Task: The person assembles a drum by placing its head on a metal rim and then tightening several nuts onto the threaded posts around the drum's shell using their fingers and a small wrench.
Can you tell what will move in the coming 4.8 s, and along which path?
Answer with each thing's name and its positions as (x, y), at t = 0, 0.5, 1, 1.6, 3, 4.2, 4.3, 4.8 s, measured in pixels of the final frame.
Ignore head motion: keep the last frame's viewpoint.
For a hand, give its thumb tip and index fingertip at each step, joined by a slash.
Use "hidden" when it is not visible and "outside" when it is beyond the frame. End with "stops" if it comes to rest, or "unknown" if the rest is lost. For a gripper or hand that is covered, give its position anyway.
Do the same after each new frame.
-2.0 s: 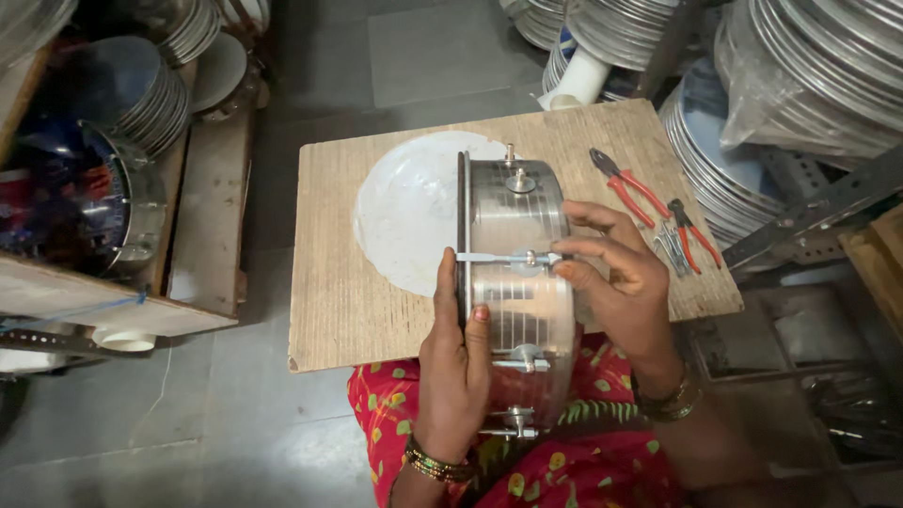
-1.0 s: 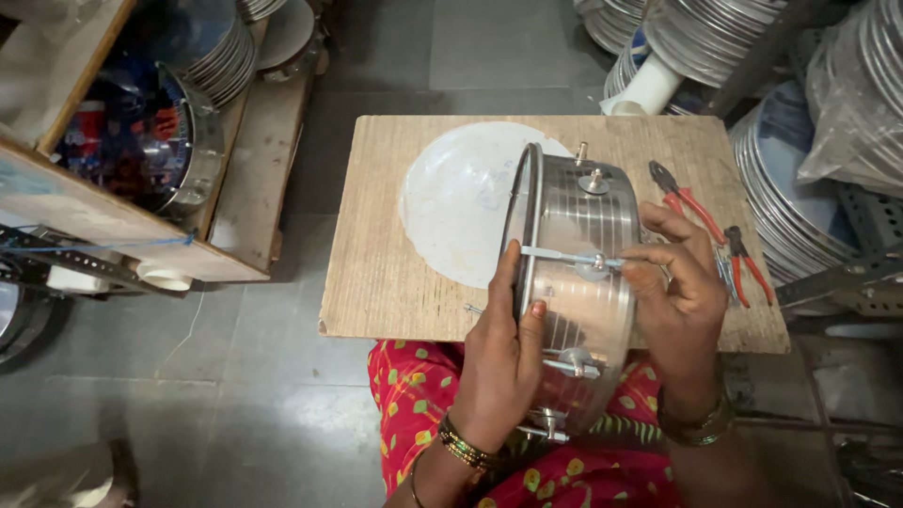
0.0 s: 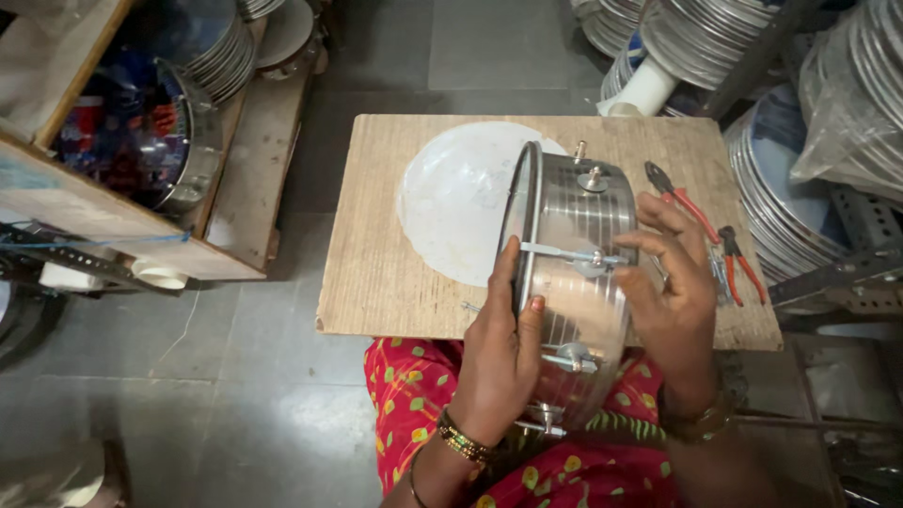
right hand: (614, 268)/(619, 242) (616, 263)/(631, 220) (613, 258)/(609, 244) (613, 265)/(614, 250) (619, 262)/(619, 246) (626, 275)/(674, 191) (618, 252)/(658, 177) (619, 267)/(625, 239)

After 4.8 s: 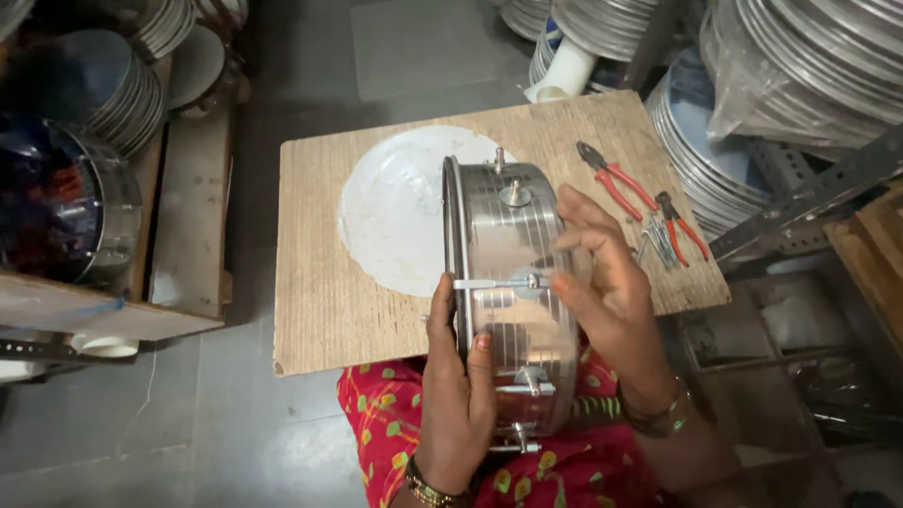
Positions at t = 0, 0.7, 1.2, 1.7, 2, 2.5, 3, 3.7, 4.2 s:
right hand: (551, 276)/(551, 248) (538, 282)/(538, 266) (543, 291)/(548, 267) (543, 279)/(545, 264) (540, 284)/(541, 268) (537, 289)/(541, 273) (537, 286)/(539, 273) (535, 283)/(537, 272) (532, 398)/(544, 371)

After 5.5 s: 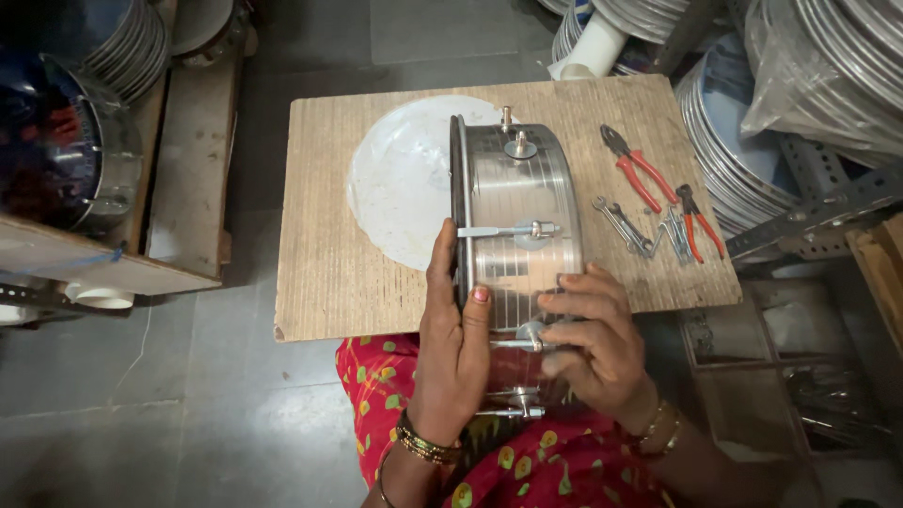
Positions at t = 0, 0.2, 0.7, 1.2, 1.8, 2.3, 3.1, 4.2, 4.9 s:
steel drum: (518, 264) (519, 264) (521, 262) (521, 264) (522, 267) (529, 280) (530, 278) (434, 314) (480, 268)
left hand: (476, 284)/(444, 224) (478, 286)/(446, 224) (479, 286)/(447, 224) (479, 288)/(450, 224) (482, 292)/(451, 230) (496, 327)/(466, 260) (496, 321)/(466, 254) (368, 298)/(365, 229) (431, 355)/(399, 288)
right hand: (539, 364)/(550, 334) (543, 353)/(552, 336) (544, 363)/(558, 337) (535, 359)/(550, 340) (540, 364)/(551, 345) (564, 279)/(571, 263) (559, 282)/(565, 267) (532, 316)/(501, 329) (521, 231)/(490, 235)

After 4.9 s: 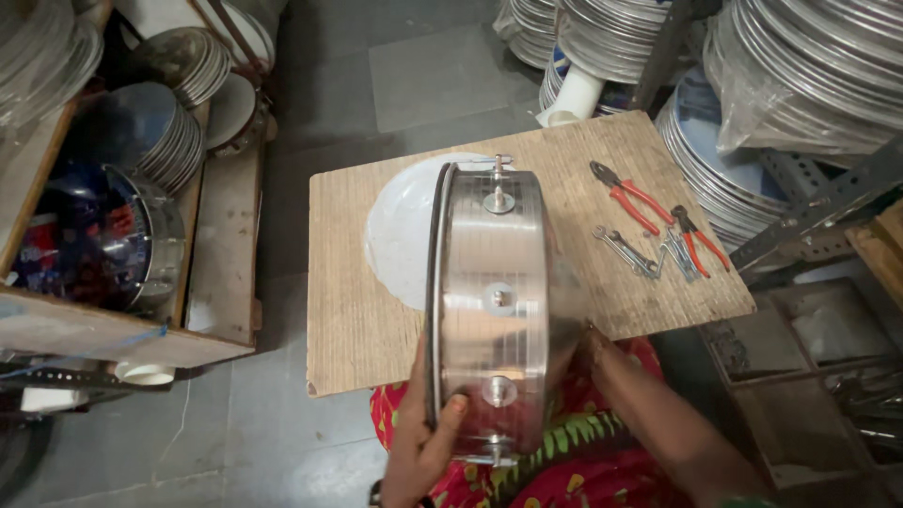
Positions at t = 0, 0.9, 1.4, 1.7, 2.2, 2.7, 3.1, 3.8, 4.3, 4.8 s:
steel drum: (499, 310) (472, 281) (486, 273) (488, 280) (502, 290) (501, 295) (498, 300) stops
metal tension hook bolt: hidden hidden (680, 262) (663, 263) (668, 241) (586, 299) (534, 305) (537, 275) (493, 285) (495, 295)
left hand: (460, 396)/(425, 336) (437, 339)/(396, 296) (456, 309)/(412, 264) (460, 298)/(417, 248) (481, 294)/(444, 243) (485, 297)/(446, 246) (486, 301)/(446, 250) (472, 302)/(435, 252) (475, 308)/(432, 255) (471, 311)/(462, 291)
right hand: (536, 270)/(507, 278) (602, 294)/(599, 292) (649, 281)/(654, 271) (659, 280)/(659, 278) (669, 267)/(653, 263) (622, 309)/(618, 281) (569, 328)/(540, 299) (568, 264)/(558, 243) (535, 290)/(532, 276) (533, 286)/(526, 270)

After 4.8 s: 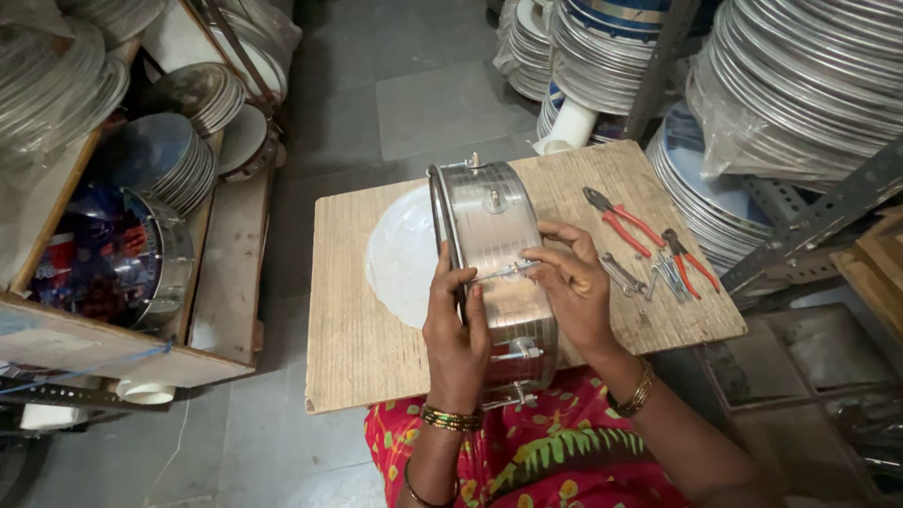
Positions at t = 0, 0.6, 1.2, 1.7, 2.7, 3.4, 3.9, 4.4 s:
steel drum: (497, 279) (498, 277) (500, 272) (520, 271) (514, 273) (503, 272) stops
metal tension hook bolt: (497, 274) (491, 271) (493, 278) (512, 288) (505, 296) (490, 292) stops
left hand: (475, 287)/(467, 269) (470, 281)/(442, 242) (474, 295)/(450, 273) (496, 301)/(475, 280) (486, 314)/(465, 291) (473, 311)/(450, 288) stops
right hand: (532, 266)/(525, 251) (522, 278)/(526, 257) (526, 282)/(526, 263) (564, 260)/(569, 218) (540, 300)/(546, 290) (525, 293)/(523, 281) stops

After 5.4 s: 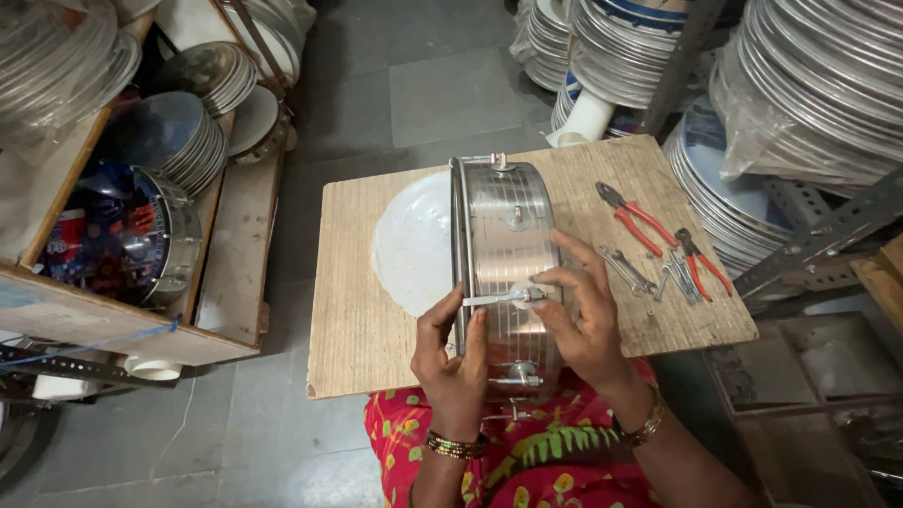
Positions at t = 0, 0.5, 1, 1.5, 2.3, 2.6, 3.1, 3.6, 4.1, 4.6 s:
steel drum: (508, 282) (509, 280) (508, 283) (501, 285) (501, 280) (500, 269) (498, 265) (504, 277) (515, 283) (518, 273)
metal tension hook bolt: (498, 298) (501, 297) (499, 294) (494, 293) (493, 287) (490, 279) (490, 281) (497, 283) (506, 281) (510, 275)
left hand: (478, 315)/(456, 294) (478, 315)/(458, 292) (477, 312)/(455, 290) (476, 311)/(455, 287) (476, 304)/(454, 282) (474, 298)/(453, 278) (475, 297)/(452, 278) (477, 300)/(457, 279) (483, 299)/(463, 277) (490, 293)/(471, 269)
right hand: (535, 300)/(539, 283) (531, 303)/(533, 288) (531, 298)/(532, 288) (526, 290)/(527, 279) (528, 288)/(528, 273) (527, 274)/(524, 265) (528, 276)/(528, 268) (529, 282)/(531, 269) (538, 300)/(548, 266) (536, 363)/(540, 353)

